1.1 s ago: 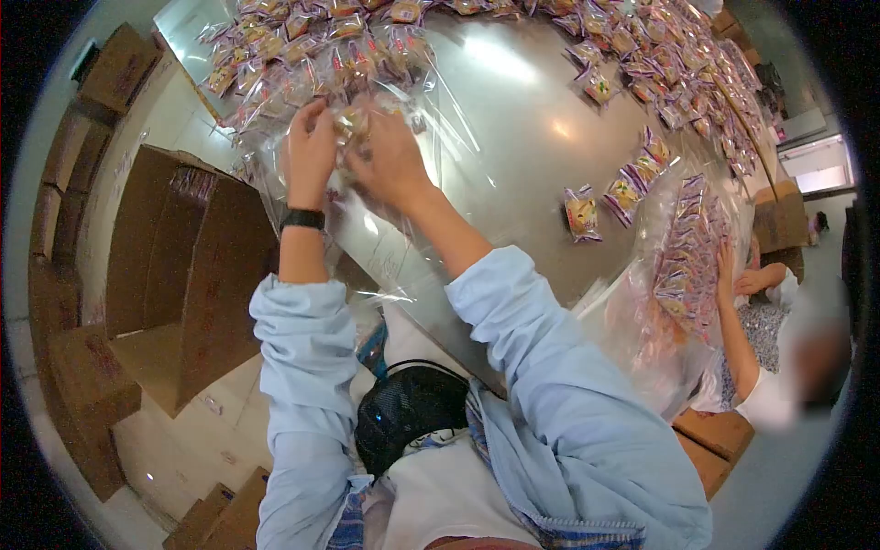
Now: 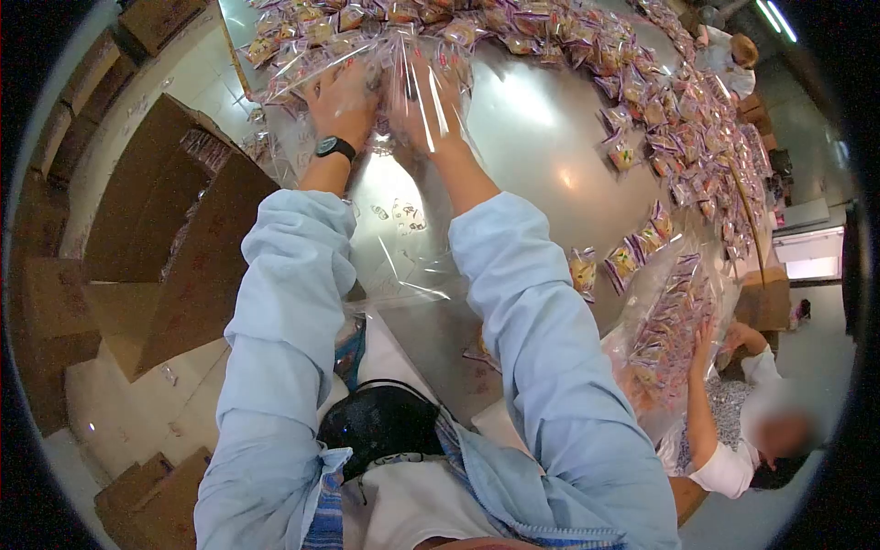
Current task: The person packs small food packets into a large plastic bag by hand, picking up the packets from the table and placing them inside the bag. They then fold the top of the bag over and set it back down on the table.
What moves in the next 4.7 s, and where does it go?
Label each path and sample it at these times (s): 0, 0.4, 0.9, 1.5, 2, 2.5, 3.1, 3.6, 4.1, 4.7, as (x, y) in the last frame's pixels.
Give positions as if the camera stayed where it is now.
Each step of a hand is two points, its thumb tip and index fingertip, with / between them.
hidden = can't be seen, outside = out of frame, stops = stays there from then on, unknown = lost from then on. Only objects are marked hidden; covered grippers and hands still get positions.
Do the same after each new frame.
large clear plastic bag: (374, 151) (377, 150) (373, 146) (374, 146) (378, 130) (379, 144) (370, 135) (373, 134) (362, 145) (371, 213)
purple-edged yellow snack packet: (484, 346) (484, 346) (484, 346) (484, 346) (484, 346) (484, 346) (484, 346) (484, 346) (484, 346) (500, 335)
left hand: (372, 90)/(367, 64) (368, 83)/(359, 70) (357, 99)/(364, 63) (363, 85)/(360, 60) (363, 79)/(357, 52) (381, 92)/(383, 54) (384, 79)/(389, 59) (387, 68)/(383, 50) (395, 190)/(385, 153) (315, 217)/(291, 174)
right hand: (392, 89)/(398, 63) (390, 81)/(400, 56) (366, 72)/(364, 66) (381, 78)/(378, 56) (388, 82)/(382, 52) (385, 145)/(390, 107) (398, 90)/(422, 54) (405, 96)/(421, 59) (405, 272)/(386, 244) (493, 365)/(516, 320)

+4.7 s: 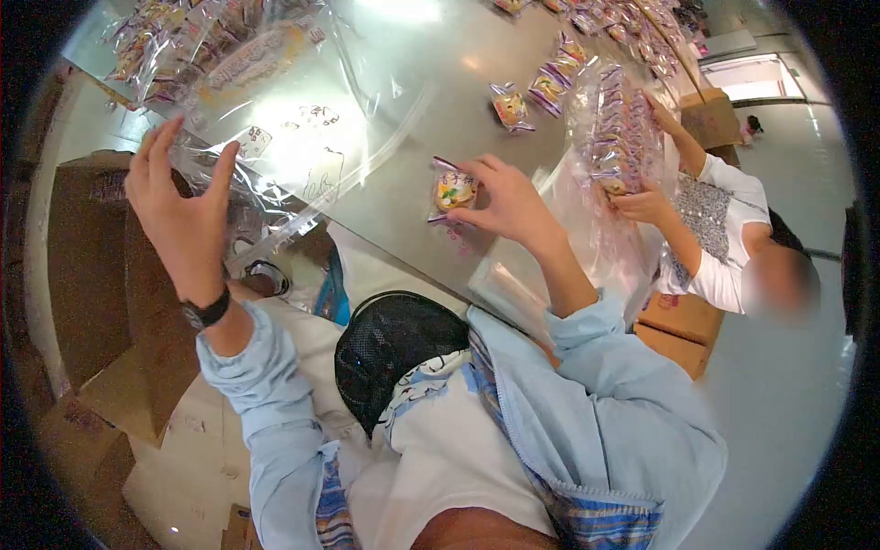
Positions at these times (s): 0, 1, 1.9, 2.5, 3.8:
large clear plastic bag: (268, 110) (208, 129) (217, 110) (226, 115) (190, 219)
purple-edged yellow snack packet: (452, 191) (271, 156) (186, 117) (174, 136) (138, 228)
left hand: (219, 142)/(182, 112) (175, 191)/(164, 173) (193, 179)/(185, 171) (212, 206)/(184, 183) (187, 333)/(161, 314)
right hand: (457, 218)/(460, 167) (262, 174)/(252, 100) (180, 149)/(181, 107) (174, 160)/(173, 119) (167, 263)/(137, 217)

